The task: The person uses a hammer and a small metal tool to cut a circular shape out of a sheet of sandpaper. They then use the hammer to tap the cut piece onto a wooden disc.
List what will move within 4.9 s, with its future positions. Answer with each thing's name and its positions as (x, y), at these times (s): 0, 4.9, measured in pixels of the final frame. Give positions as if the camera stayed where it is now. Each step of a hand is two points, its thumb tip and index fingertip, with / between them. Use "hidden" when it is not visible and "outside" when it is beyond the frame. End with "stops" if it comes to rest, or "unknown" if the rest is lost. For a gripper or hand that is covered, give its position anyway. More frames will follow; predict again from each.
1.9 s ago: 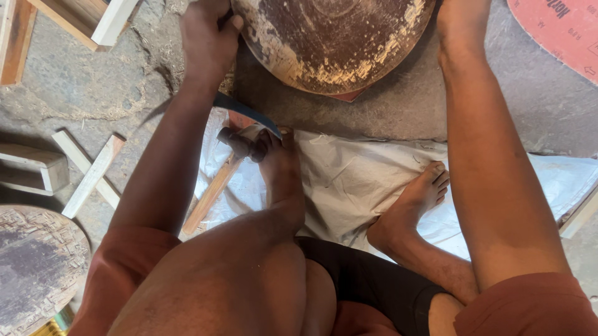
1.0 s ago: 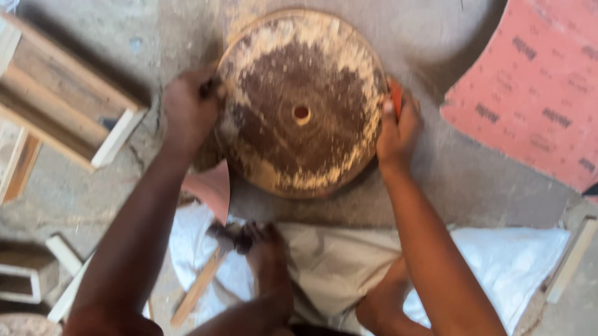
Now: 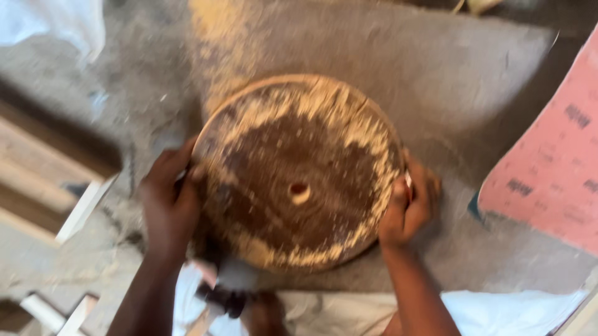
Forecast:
orange utility knife: (408, 182) (325, 298)
left hand: (194, 174)/(197, 144) (311, 312)/(327, 296)

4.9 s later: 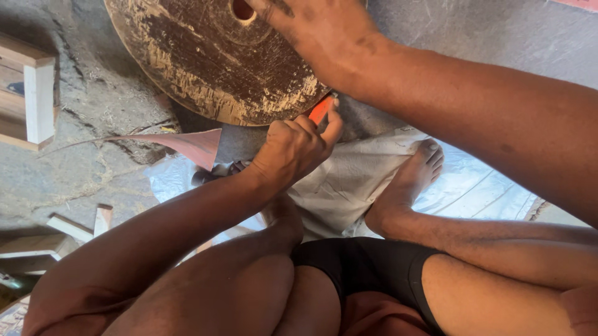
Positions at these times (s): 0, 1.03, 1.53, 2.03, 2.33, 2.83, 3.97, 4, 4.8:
worn brown wooden disc: hidden (231, 53) (240, 61) (239, 68) (249, 58) (238, 54) hidden hidden hidden
orange utility knife: (320, 111) (312, 102) (277, 132) (227, 139) hidden hidden (256, 140) (255, 141) (320, 71)
wooden-handled hammer: (213, 179) (213, 179) (213, 179) (213, 179) (213, 179) (213, 179) (213, 179) (213, 179) (225, 198)
round sandpaper piece: hidden hidden hidden (262, 125) (262, 125) (262, 125) (262, 125) (262, 125) (262, 81)
left hand: (311, 131)/(322, 108) (307, 122)/(320, 94) (267, 150)/(285, 125) (210, 159)/(232, 137) (226, 209)/(223, 179) (223, 197)/(217, 166) (256, 156)/(245, 138) (255, 156)/(244, 139) (234, 208)/(206, 193)

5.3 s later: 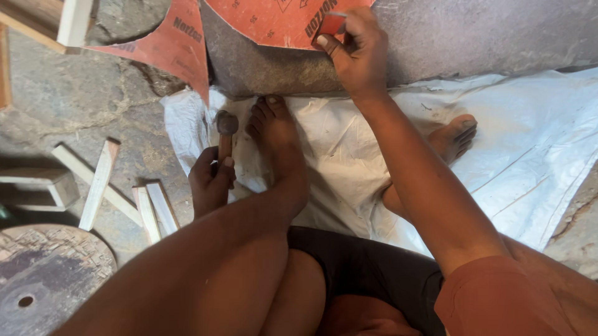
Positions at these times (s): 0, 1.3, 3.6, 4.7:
orange utility knife: (328, 29) (312, 33) (308, 38) (304, 30)
wooden-handled hammer: (225, 149) (235, 148) (243, 122) (244, 90)
round sandpaper piece: (285, 15) (265, 39) (282, 40) (262, 19)
left hand: (231, 160)/(230, 157) (246, 160)/(234, 150) (237, 124)/(250, 143) (242, 83)/(246, 115)
right hand: (322, 34)/(328, 27) (309, 38)/(308, 37) (320, 31)/(310, 32) (304, 42)/(305, 34)

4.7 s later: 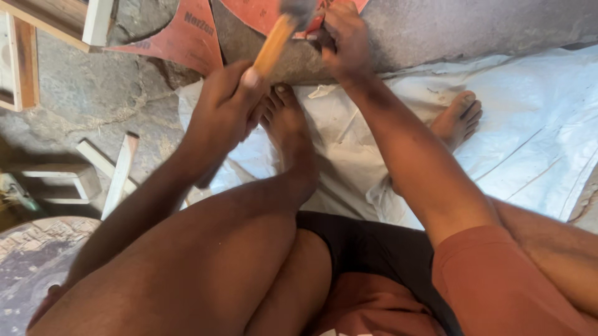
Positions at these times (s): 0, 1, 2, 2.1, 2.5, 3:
orange utility knife: (315, 22) (332, 18) (336, 4) (334, 2) (281, 10) (281, 20)
wooden-handled hammer: (262, 67) (264, 54) (255, 73) (254, 74) (217, 64) (230, 66)
round sandpaper piece: (276, 11) (297, 7) outside outside (260, 5) (257, 19)
left hand: (259, 68)/(262, 101) (252, 67)/(269, 77) (248, 74)/(260, 94) (244, 71)/(256, 91) (212, 56)/(224, 77) (224, 57)/(238, 69)
right hand: (315, 34)/(316, 26) (338, 26)/(332, 20) (332, 17)/(325, 9) (332, 13)/(325, 5) (275, 23)/(272, 16) (287, 30)/(278, 15)

